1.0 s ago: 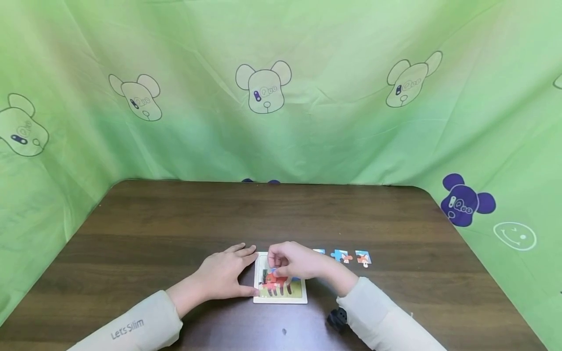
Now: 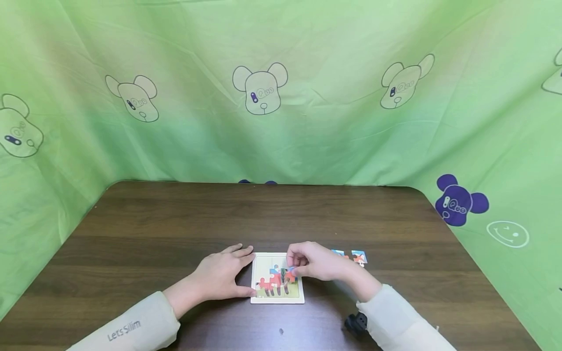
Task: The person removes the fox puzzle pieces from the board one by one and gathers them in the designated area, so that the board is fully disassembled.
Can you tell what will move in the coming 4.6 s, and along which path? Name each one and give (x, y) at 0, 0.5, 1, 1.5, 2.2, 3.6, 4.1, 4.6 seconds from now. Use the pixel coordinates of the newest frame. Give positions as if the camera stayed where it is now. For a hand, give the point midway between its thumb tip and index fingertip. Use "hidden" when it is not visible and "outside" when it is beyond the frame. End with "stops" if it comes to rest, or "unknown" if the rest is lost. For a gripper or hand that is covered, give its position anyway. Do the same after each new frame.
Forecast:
puzzle piece with dark green edge and red patch: (289, 276) (305, 268) (315, 266) (320, 274) (324, 277) stops
right hand: (308, 271) (323, 265) (334, 263) (338, 269) (340, 266) (294, 269) stops

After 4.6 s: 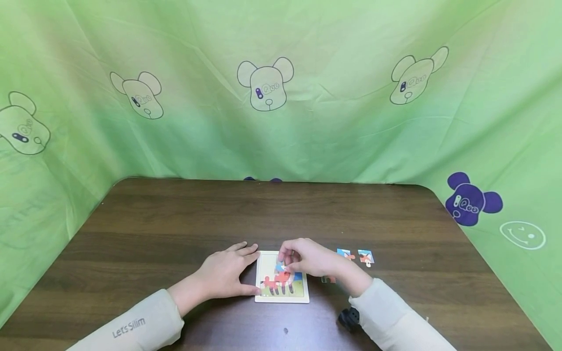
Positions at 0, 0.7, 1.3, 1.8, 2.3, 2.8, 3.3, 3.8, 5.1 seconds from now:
red and blue fox body puzzle piece: (284, 274) (284, 274) (286, 274) (295, 274) (309, 275) (332, 276) (346, 277) (350, 277) (351, 281)
right hand: (300, 267) (299, 267) (302, 266) (312, 266) (327, 266) (349, 267) (363, 268) (365, 266) (321, 265)

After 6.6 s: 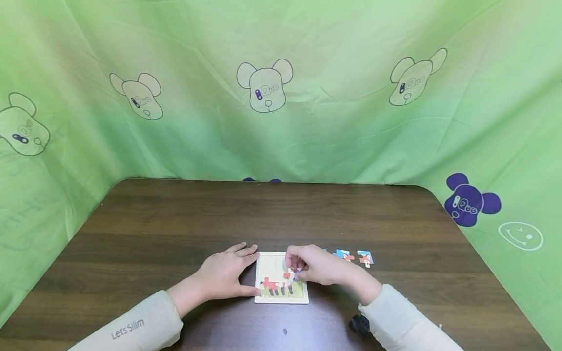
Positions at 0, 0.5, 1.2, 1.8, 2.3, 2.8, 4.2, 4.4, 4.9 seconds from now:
white and blue fox face puzzle piece: (294, 274) (294, 274) (300, 275) (312, 275) (335, 275) (354, 273) (375, 280) stops
right hand: (309, 273) (309, 272) (314, 273) (327, 272) (347, 272) (365, 269) (388, 276) (390, 275) (388, 268)

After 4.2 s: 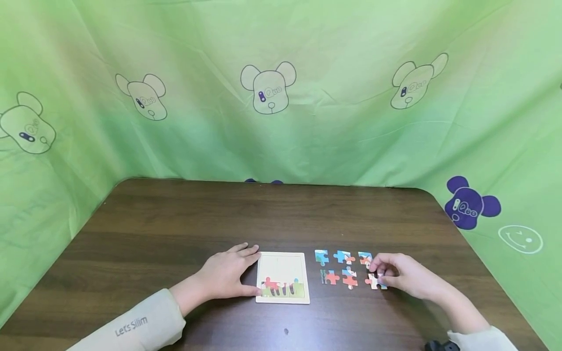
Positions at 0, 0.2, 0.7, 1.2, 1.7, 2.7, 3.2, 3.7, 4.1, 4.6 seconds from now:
right hand: (389, 277) (391, 277) (388, 269) (357, 262) (322, 266) (288, 281) stops

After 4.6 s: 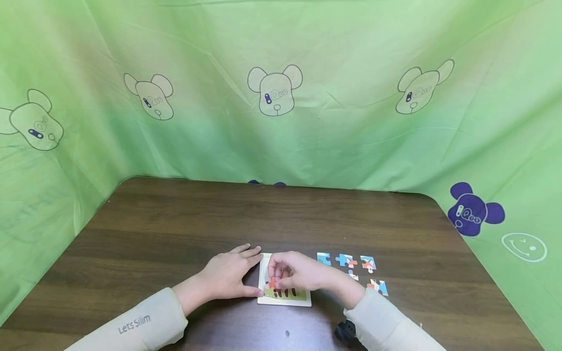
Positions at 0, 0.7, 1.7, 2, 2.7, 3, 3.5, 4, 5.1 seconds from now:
green and red fox tail corner puzzle piece: (272, 288) (278, 286) (307, 286) (317, 289) (337, 300) (336, 304) stops
right hand: (290, 283) (296, 280) (324, 281) (334, 282) (351, 294) (351, 296) (351, 287) (322, 281) (306, 292)

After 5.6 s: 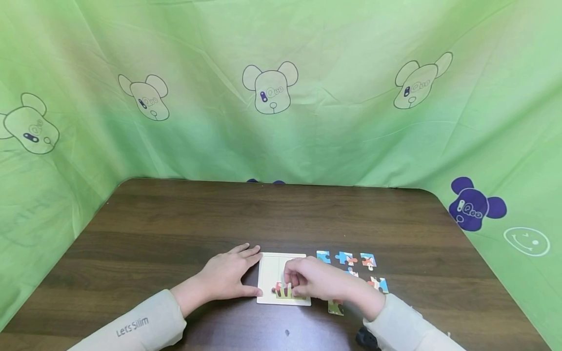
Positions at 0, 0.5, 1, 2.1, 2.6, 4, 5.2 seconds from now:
green fox legs puzzle piece: (284, 291) (284, 291) (284, 291) (306, 292) (319, 293) (361, 301) (361, 304)
right hand: (307, 288) (304, 289) (305, 289) (328, 289) (339, 292) (380, 297) (375, 285)

